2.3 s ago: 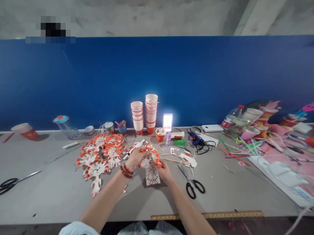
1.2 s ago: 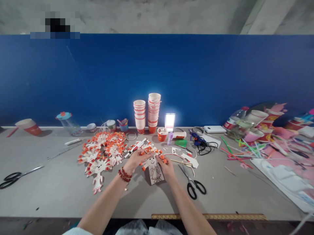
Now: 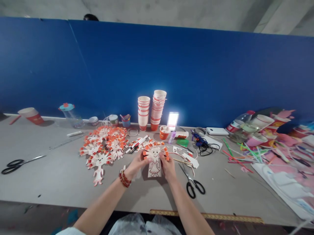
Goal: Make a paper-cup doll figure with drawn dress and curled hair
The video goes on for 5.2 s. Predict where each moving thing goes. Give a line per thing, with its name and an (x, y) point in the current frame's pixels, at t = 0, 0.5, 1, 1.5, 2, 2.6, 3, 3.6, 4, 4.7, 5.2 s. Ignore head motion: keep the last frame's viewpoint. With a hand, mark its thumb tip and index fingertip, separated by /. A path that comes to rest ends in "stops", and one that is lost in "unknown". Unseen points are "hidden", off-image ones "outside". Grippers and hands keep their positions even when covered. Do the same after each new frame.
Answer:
paper-cup doll with orange curled hair and drawn dress: (155, 159) (151, 162) (151, 163) (152, 166) (151, 164) (149, 164) (149, 163) (148, 161) (148, 162) (146, 163) (143, 160)
black-handled scissors: (190, 180) (190, 180) (190, 180) (190, 180) (190, 180) (190, 180) (192, 184) (191, 177) (168, 175) (168, 178) (166, 189)
left hand: (152, 159)/(151, 150) (152, 157)/(150, 154) (152, 159)/(151, 156) (154, 162)/(152, 158) (153, 161)/(152, 157) (149, 161)/(147, 159) (149, 161)/(147, 160) (147, 159)/(146, 155) (147, 159)/(146, 157) (151, 172)/(152, 172) (146, 168)/(147, 162)
right hand: (160, 154)/(158, 157) (159, 153)/(160, 151) (166, 147)/(162, 144) (160, 147)/(159, 140) (167, 156)/(166, 152) (193, 187)/(195, 181) (198, 190)/(198, 192) (191, 185)/(189, 184) (157, 180)/(161, 178) (154, 181)/(161, 178) (161, 198)/(165, 200)

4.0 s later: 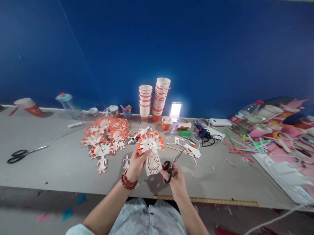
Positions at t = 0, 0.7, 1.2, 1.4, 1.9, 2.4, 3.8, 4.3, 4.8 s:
black-handled scissors: (172, 165) (171, 168) (169, 177) (166, 178) (164, 180) stops
left hand: (150, 150)/(149, 148) (154, 162)/(155, 161) (150, 158)/(150, 152) (152, 160)/(153, 156) (153, 162)/(154, 158) (153, 160)/(154, 157) (152, 161)/(153, 157) (152, 160)/(153, 155) (152, 160)/(154, 153)
right hand: (161, 169)/(164, 167) (157, 170)/(164, 167) (164, 186)/(168, 187) (165, 190)/(167, 191) (164, 190)/(168, 192) (163, 188)/(167, 190) (160, 185)/(167, 191) stops

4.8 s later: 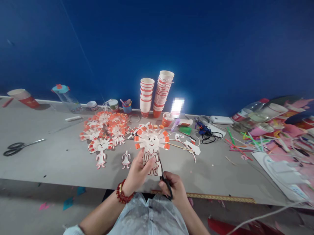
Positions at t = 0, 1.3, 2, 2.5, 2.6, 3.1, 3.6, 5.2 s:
paper-cup doll with orange curled hair and drawn dress: (152, 149) (153, 152) (156, 154) (157, 155) (157, 155) (155, 152) (155, 152) (157, 156)
black-handled scissors: (163, 176) (165, 176) (166, 176) (167, 176) (167, 177) (171, 182) stops
left hand: (152, 157)/(154, 150) (154, 158)/(154, 154) (153, 157)/(152, 163) (153, 157)/(154, 163) (154, 156)/(154, 162) (152, 155)/(151, 162) (153, 155)/(154, 159) (155, 158)/(153, 163)
right hand: (158, 183)/(167, 187) (163, 184)/(168, 188) (163, 184)/(171, 188) (163, 186)/(173, 189) (163, 186)/(173, 188) (170, 190)/(175, 195) (170, 189)/(174, 195) (172, 190)/(183, 193)

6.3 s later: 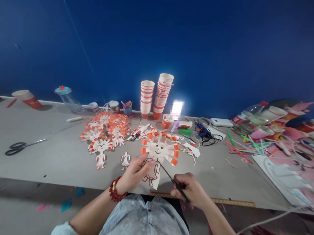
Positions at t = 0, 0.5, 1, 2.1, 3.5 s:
black-handled scissors: (173, 181) (171, 180) (168, 182) (166, 186) (165, 186)
left hand: (153, 161)/(154, 167) (150, 159)/(151, 166) (149, 157)/(150, 163) (149, 157)/(154, 155) (152, 157)/(154, 159)
right hand: (169, 192)/(182, 192) (167, 191)/(181, 190) (167, 195)/(178, 195) (163, 198)/(168, 197) (162, 193)/(167, 198)

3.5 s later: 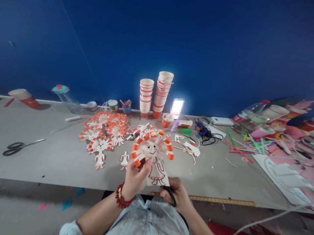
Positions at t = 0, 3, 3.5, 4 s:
paper-cup doll with orange curled hair and drawn dress: (154, 157) (154, 169) stops
black-handled scissors: (165, 187) (180, 190) stops
left hand: (152, 158)/(153, 159) (156, 165)/(152, 169) (157, 167)/(152, 170) (157, 168)/(149, 170)
right hand: (161, 195)/(166, 198) (181, 204)/(190, 202) (181, 205)/(188, 205) (183, 207)/(192, 202)

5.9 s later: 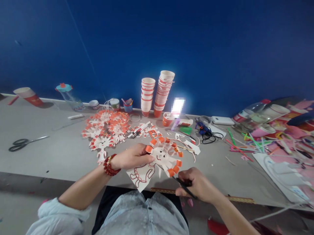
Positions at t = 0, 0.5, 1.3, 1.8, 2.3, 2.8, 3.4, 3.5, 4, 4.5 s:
paper-cup doll with orange curled hair and drawn dress: (155, 162) (157, 164) (156, 155) (158, 157) (152, 153) (151, 152) (154, 152) (154, 152) (154, 157) (156, 155)
black-handled scissors: (178, 180) (179, 183) (175, 177) (180, 158) (185, 155) (172, 168) (182, 171) (182, 170) (189, 164) (192, 160)
left hand: (156, 159)/(145, 161) (156, 161)/(144, 162) (152, 152)/(141, 159) (154, 154)/(147, 163) (153, 151)/(152, 158) (150, 149)/(152, 149) (151, 150)/(152, 151) (151, 152)/(152, 153) (138, 156)/(145, 151) (138, 161)/(145, 150)
right hand: (175, 194)/(190, 187) (179, 198)/(190, 186) (171, 191)/(180, 188) (165, 159)/(168, 154) (169, 159)/(173, 156) (165, 171)/(166, 174) (172, 177)/(169, 165) (167, 172)/(169, 166) (173, 166)/(176, 162) (176, 161)/(180, 158)

